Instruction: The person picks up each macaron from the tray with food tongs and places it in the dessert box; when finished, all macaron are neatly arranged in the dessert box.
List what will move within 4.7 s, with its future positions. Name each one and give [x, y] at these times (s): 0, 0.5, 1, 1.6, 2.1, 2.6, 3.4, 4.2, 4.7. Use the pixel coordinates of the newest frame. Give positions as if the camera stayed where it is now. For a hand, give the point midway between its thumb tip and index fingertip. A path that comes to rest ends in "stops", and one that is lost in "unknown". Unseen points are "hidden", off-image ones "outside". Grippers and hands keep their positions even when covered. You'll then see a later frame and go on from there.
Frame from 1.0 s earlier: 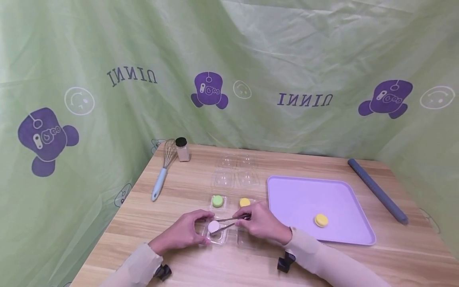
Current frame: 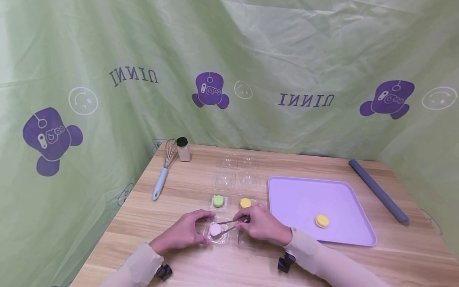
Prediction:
metal food tongs: [232, 224] [232, 224] [239, 213] [266, 185] [307, 177] [339, 188] [344, 216] [345, 223] [345, 221]
left hand: [213, 231] [212, 231] [211, 228] [225, 214] [241, 230] [245, 233] stops
right hand: [235, 226] [237, 226] [242, 214] [271, 189] [312, 181] [346, 192] [351, 219] [350, 227] [350, 223]

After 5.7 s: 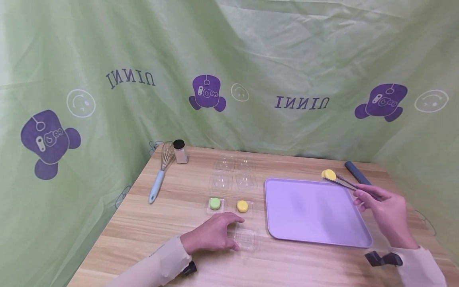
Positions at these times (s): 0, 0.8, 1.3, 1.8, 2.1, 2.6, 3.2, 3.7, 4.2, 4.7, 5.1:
metal food tongs: [349, 186] [311, 180] [287, 193] [274, 209] [271, 216] [267, 224] [264, 229] [264, 230] [264, 231] [266, 230] [273, 224]
yellow macaron: [328, 175] [287, 172] [264, 189] [251, 209] [248, 218] [246, 227] [245, 233] stops
right hand: [357, 191] [317, 185] [294, 196] [279, 211] [274, 219] [270, 226] [267, 232] [267, 233] [267, 234] [270, 232] [277, 225]

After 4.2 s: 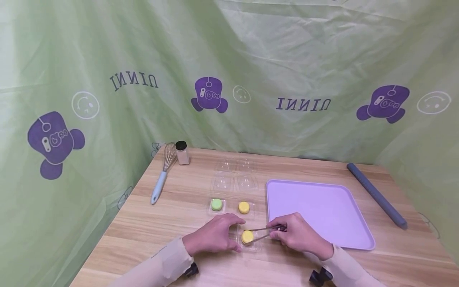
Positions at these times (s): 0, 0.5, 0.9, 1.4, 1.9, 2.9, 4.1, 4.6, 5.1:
metal food tongs: [265, 232] [267, 231] [274, 225] [292, 194] [327, 178] [368, 186] [375, 212] stops
right hand: [269, 235] [271, 233] [278, 226] [299, 198] [332, 182] [379, 194] [384, 212] stops

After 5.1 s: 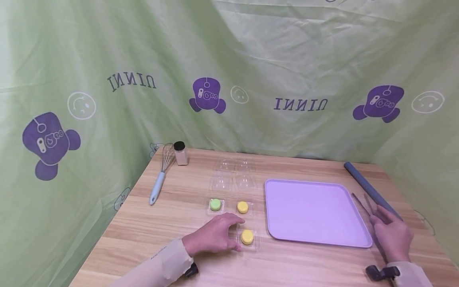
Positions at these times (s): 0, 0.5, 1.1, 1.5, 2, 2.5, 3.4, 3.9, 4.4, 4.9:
left hand: [243, 238] [243, 237] [233, 211] [208, 165] [203, 139] [210, 143] [217, 159] [218, 160] unknown
right hand: [380, 211] [381, 210] [388, 193] [365, 159] [306, 133] [246, 143] [234, 160] [231, 163] [230, 163] [227, 157]

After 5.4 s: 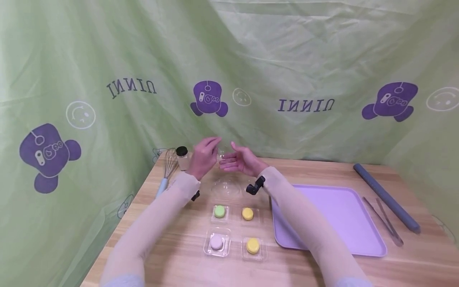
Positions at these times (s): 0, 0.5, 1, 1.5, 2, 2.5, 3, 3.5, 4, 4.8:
clear plastic dome lid: [224, 155] [223, 154] [224, 164] [221, 182] [221, 194] [220, 202] [220, 210] stops
left hand: [219, 143] [223, 150] [218, 160] [214, 179] [214, 194] [214, 202] [215, 211] stops
right hand: [227, 150] [228, 151] [223, 163] [221, 182] [221, 193] [221, 203] [220, 212] stops

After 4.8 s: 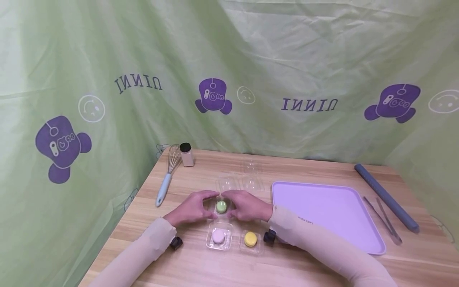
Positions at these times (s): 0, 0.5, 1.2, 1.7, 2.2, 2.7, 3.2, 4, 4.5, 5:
left hand: [218, 207] [217, 208] [217, 208] [214, 192] [214, 141] [234, 132] [244, 152] [247, 161] stops
right hand: [223, 206] [223, 207] [223, 208] [225, 195] [243, 147] [272, 131] [267, 151] [261, 164] stops

